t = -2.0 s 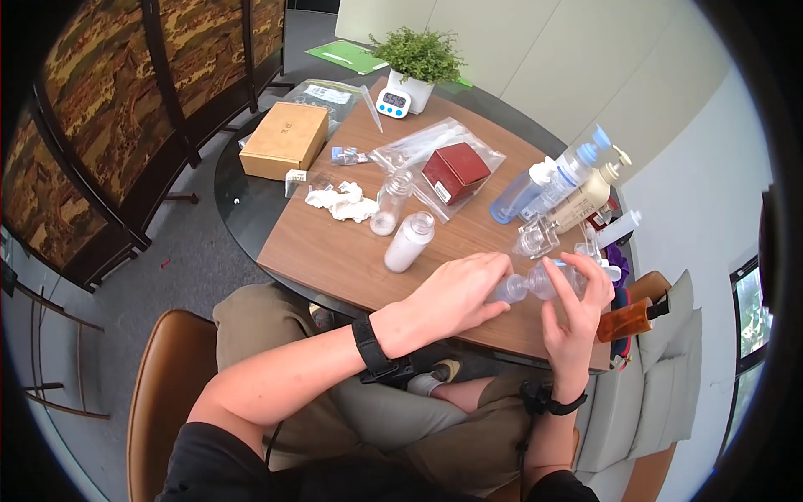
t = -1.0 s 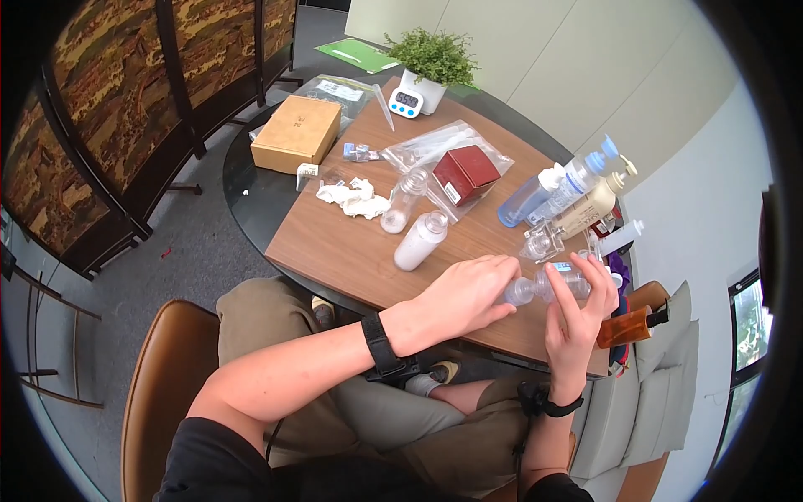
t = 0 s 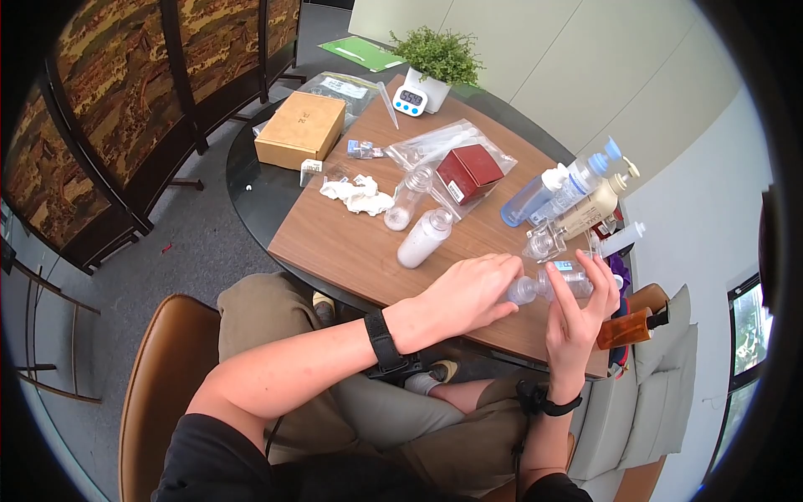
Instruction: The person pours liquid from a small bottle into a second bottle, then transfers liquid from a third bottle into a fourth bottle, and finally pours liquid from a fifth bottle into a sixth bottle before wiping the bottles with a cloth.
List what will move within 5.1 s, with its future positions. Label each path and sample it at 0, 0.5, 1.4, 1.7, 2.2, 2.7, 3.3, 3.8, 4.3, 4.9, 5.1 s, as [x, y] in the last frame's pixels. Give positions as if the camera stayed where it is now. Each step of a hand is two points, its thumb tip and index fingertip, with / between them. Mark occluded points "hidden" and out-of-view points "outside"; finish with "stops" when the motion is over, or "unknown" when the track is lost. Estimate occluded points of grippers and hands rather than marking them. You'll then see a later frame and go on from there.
wide clear plastic bottle: [564, 279] [564, 280] [561, 282] [538, 282] stops
small frosted bottle: [519, 291] [520, 291] [525, 294] [533, 295] [543, 307] [577, 314] [592, 307] stops
tall clear bottle with white residue: hidden hidden hidden [585, 277] [585, 277] [585, 277] [585, 277] [585, 277] [589, 275] [579, 307] [538, 309]
left hand: [510, 307]/[510, 281] [510, 307]/[511, 280] [513, 313]/[516, 282] [519, 314]/[520, 282] [515, 318]/[519, 288] [516, 331]/[525, 299] [510, 305]/[517, 292] [513, 305]/[521, 294] [512, 304]/[521, 294] [521, 313]/[532, 297] [524, 323]/[534, 293]

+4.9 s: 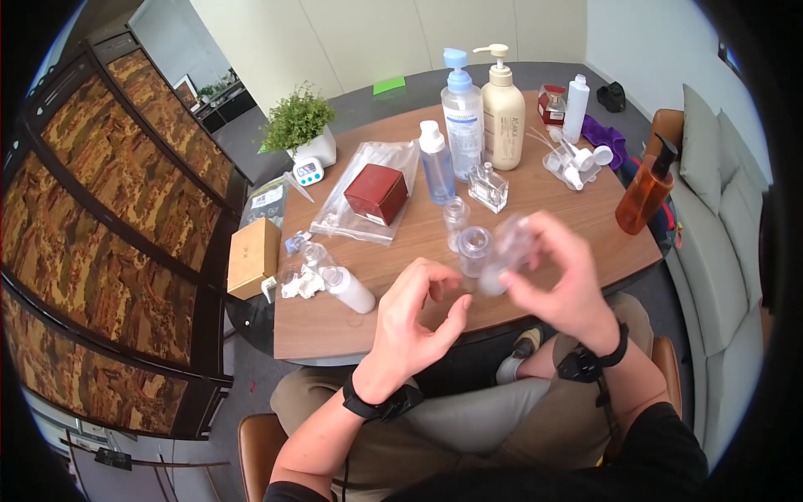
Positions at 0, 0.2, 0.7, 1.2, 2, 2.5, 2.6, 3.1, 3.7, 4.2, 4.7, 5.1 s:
small frosted bottle: [530, 234] [530, 234] [530, 234] [527, 238] [516, 239] [510, 244] [508, 245] [501, 247] [501, 245] stops
tall clear bottle with white residue: [506, 255] [468, 285] [459, 283] stops
left hand: [461, 296]/[456, 278] [471, 303]/[456, 272] [463, 298]/[445, 272] [457, 290]/[437, 264] [472, 296]/[445, 259] [476, 295]/[455, 259] stops
right hand: [506, 278]/[513, 231] [472, 308]/[472, 262] [509, 275]/[505, 248] [524, 250]/[525, 217] [512, 263]/[503, 213] [506, 265]/[500, 226] [508, 264]/[497, 225] [503, 268]/[484, 234] [506, 263]/[481, 235] [508, 262]/[480, 234] stops

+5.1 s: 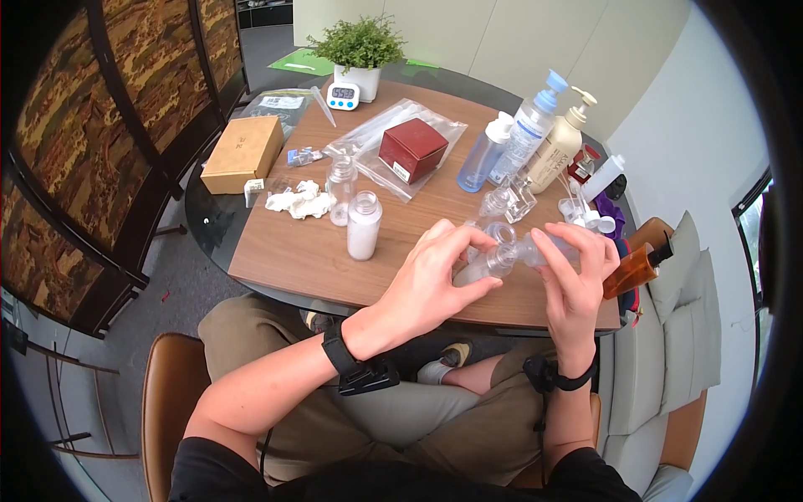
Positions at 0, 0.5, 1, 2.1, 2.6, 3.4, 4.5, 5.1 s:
small frosted bottle: [542, 248] [545, 248] [547, 246] [541, 235] [543, 242] hidden [547, 240] [566, 239]

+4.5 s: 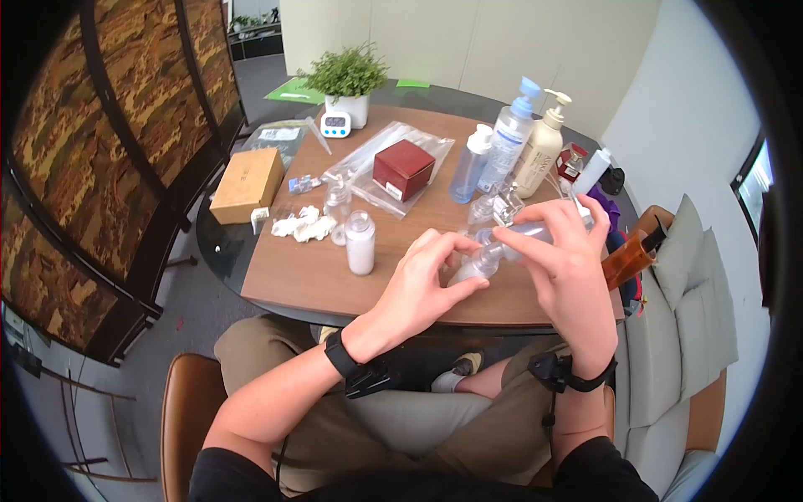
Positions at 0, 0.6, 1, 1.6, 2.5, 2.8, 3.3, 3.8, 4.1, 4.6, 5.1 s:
wide clear plastic bottle: [490, 245] [490, 245] [490, 245] [490, 245] [490, 245] [490, 245] [490, 245] [487, 253] [480, 257] [475, 271] [476, 270]
small frosted bottle: [524, 237] [543, 234] [553, 214] [538, 234] [545, 228] stops
tall clear bottle with white residue: [478, 266] [476, 271] [473, 273] [469, 267] [476, 277] [489, 282] [530, 253] [516, 264] [511, 268] [528, 260] [520, 260]
left hand: [481, 286]/[473, 248] [479, 285]/[472, 250] [478, 286]/[470, 249] [473, 281]/[465, 246] [478, 289]/[464, 260] [487, 300]/[478, 264] [476, 280]/[478, 244] [466, 279]/[468, 233] [474, 284]/[471, 236] [477, 288]/[470, 249] [477, 288]/[470, 249]
right hand: [530, 255]/[507, 232] [530, 255]/[529, 216] [541, 214]/[550, 196] [530, 236]/[543, 219] [504, 289]/[515, 254] [481, 304]/[496, 260] [513, 265]/[535, 238] [503, 270]/[520, 249] [498, 276]/[512, 254] [514, 272]/[529, 238] [516, 275]/[518, 244]

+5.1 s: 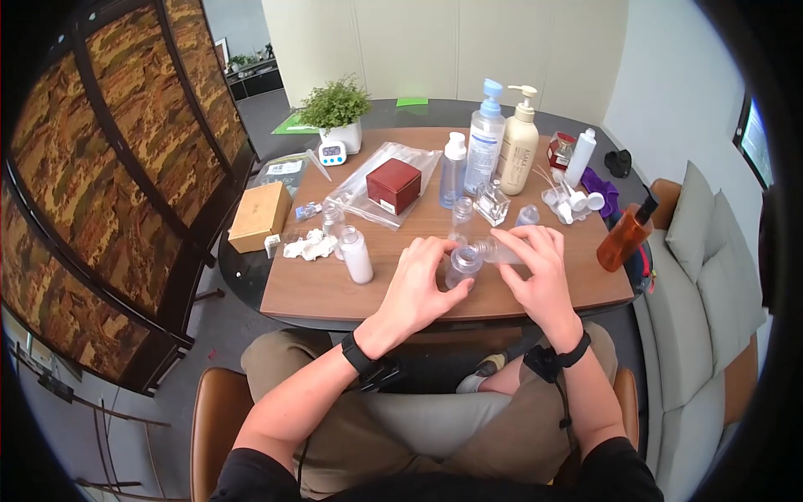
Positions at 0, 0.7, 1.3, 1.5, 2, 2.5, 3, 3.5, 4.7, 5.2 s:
tall clear bottle with white residue: [502, 251] [502, 246] [503, 246] [503, 246] [504, 246] [504, 245] [503, 244] [503, 243] [502, 236] [503, 228]

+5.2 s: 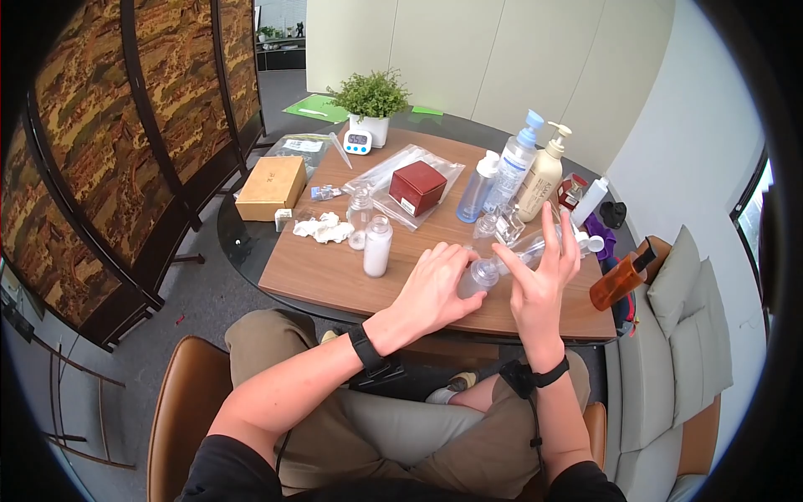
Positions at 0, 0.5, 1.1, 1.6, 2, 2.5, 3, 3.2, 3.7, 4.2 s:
tall clear bottle with white residue: [526, 250] [523, 246] [521, 242] [515, 237] stops
right hand: [520, 268]/[498, 248] [516, 265]/[494, 250] [520, 265]/[494, 249] [506, 261]/[501, 254] [505, 258]/[501, 254] [499, 260]/[507, 213] [499, 259]/[530, 205] [501, 257]/[528, 206] [530, 261]/[542, 254] [532, 273]/[528, 271]

